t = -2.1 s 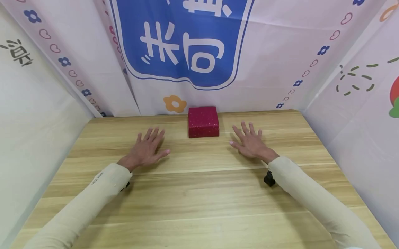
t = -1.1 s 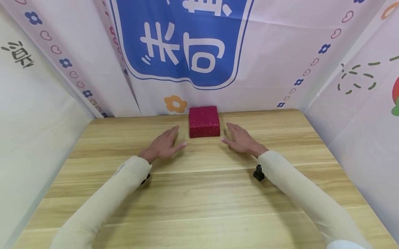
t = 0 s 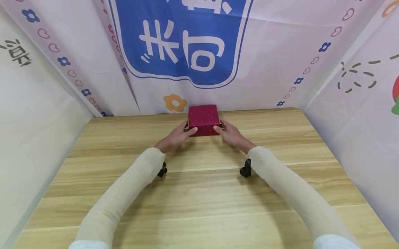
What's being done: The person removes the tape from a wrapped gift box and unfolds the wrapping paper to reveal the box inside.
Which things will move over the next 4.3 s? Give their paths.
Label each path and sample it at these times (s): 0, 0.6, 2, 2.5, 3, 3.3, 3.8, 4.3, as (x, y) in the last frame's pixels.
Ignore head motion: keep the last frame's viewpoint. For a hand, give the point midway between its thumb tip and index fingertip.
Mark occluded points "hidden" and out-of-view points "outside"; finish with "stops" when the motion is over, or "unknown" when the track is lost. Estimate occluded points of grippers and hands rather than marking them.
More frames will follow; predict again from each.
gift box wrapped in red speckled paper: (204, 120) (204, 124) (205, 129) (205, 129) stops
left hand: (189, 123) (188, 127) (186, 130) (186, 130) (187, 131) (187, 130) stops
right hand: (212, 123) (211, 127) (214, 128) (215, 131) (216, 127) (212, 125) (213, 127) (215, 129)

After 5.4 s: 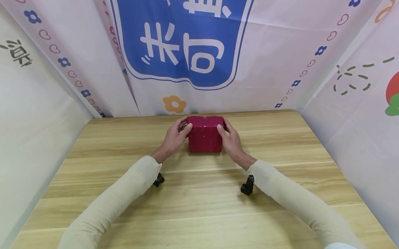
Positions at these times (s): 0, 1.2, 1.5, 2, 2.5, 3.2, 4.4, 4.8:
gift box wrapped in red speckled paper: (205, 133) (205, 132) (206, 137) (206, 140) (206, 143) (205, 146) stops
left hand: (185, 121) (186, 128) (186, 134) (187, 138) (187, 144) (188, 152) unknown
right hand: (215, 120) (214, 125) (212, 130) (214, 130) (214, 135) (214, 141) stops

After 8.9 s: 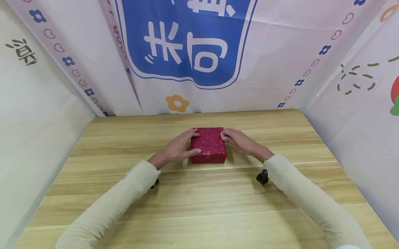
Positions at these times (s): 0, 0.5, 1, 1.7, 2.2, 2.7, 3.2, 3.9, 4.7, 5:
right hand: (218, 140) (220, 140) (222, 140) (222, 140) (225, 140) (226, 135) (217, 137) stops

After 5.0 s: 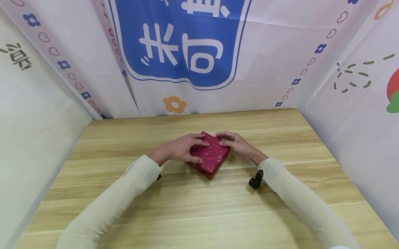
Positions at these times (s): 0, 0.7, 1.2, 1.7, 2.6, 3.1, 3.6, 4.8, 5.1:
right hand: (212, 138) (216, 138) (215, 138) (216, 136) (219, 149) stops

